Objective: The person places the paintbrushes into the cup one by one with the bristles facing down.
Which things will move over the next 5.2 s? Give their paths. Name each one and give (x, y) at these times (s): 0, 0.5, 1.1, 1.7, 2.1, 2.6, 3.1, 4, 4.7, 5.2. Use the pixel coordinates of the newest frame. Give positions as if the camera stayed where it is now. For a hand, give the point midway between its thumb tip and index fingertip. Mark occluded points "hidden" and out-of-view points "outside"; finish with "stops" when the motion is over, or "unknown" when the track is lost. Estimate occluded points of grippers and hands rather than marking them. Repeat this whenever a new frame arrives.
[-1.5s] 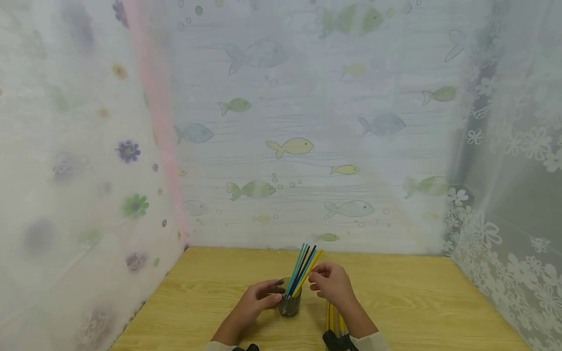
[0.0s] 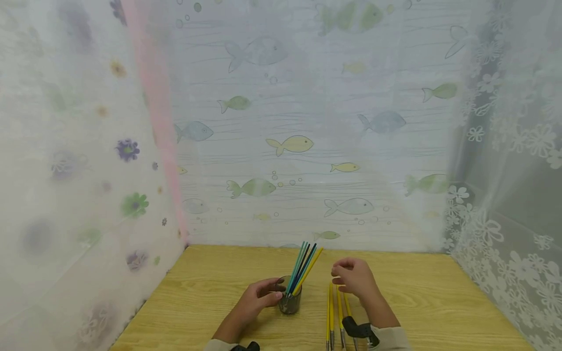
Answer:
slim yellow paintbrush: (349, 313) (349, 313) (349, 313) (349, 313) (349, 313) (351, 318) (354, 317) (355, 300) (353, 293) (351, 288)
right hand: (331, 267) (343, 269) (354, 284) (349, 298) (345, 306) (345, 308) (350, 303) (349, 281) (349, 275) (348, 269)

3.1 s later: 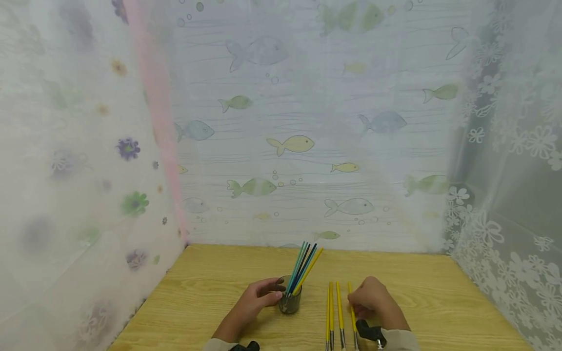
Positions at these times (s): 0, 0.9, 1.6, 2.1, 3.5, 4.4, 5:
slim yellow paintbrush: (354, 317) (355, 300) (353, 293) (351, 288) (340, 264) (336, 263) (324, 264)
right hand: (350, 303) (350, 281) (349, 275) (348, 269) (338, 252) (333, 253) (323, 256)

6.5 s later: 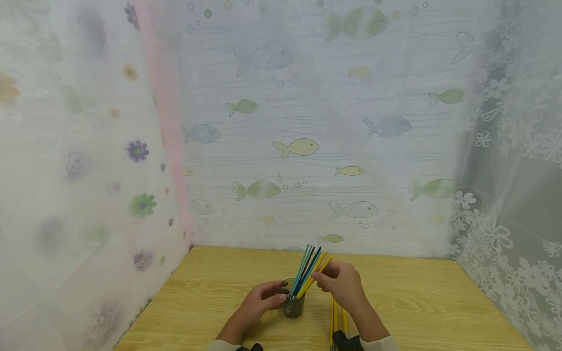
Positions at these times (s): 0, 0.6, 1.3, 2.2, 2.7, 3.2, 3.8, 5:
thick yellow paintbrush: (344, 320) (344, 320) (344, 320) (344, 320) (344, 320) (344, 320) (347, 320) (352, 291)
right hand: (311, 274) (323, 265) (348, 268) (355, 299) (346, 305) (340, 311) (344, 311) (348, 275)

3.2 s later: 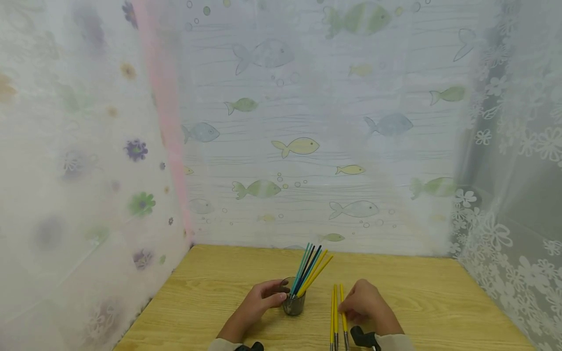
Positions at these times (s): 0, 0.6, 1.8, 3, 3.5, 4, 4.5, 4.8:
thick yellow paintbrush: (344, 319) (347, 319) (352, 290) (348, 287) (341, 269) (335, 262) (328, 263) (325, 262)
right hand: (340, 310) (344, 310) (348, 274) (342, 272) (338, 260) (333, 256) (324, 256) (321, 256)

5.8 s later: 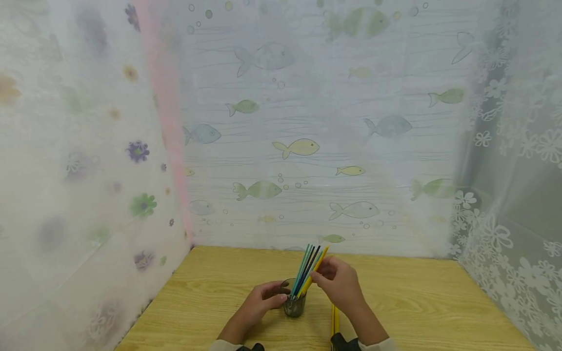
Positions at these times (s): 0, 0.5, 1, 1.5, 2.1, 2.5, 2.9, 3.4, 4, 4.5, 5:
wide flat yellow paintbrush: (336, 321) (336, 321) (336, 321) (336, 321) (336, 321) (336, 321) (336, 321) (341, 321) (344, 320) (346, 317) (341, 302)
right hand: (310, 271) (307, 276) (309, 275) (317, 275) (351, 291) (352, 311) (343, 317) (336, 317) (341, 316) (345, 307) (338, 285)

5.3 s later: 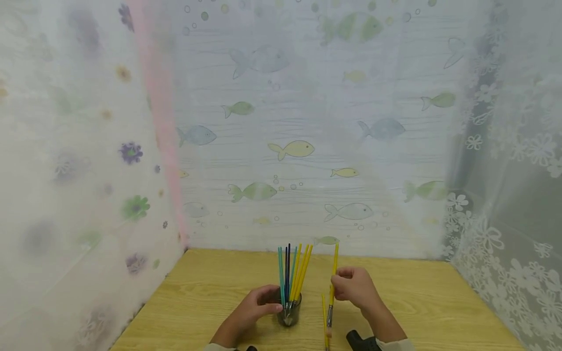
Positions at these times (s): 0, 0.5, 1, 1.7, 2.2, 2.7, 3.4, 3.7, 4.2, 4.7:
wide flat yellow paintbrush: (332, 292) (328, 275) (325, 266) (317, 279) (310, 284) stops
right hand: (329, 278) (325, 268) (323, 263) (314, 275) (307, 285) (304, 288) (308, 290) (315, 293) (322, 299) (337, 306)

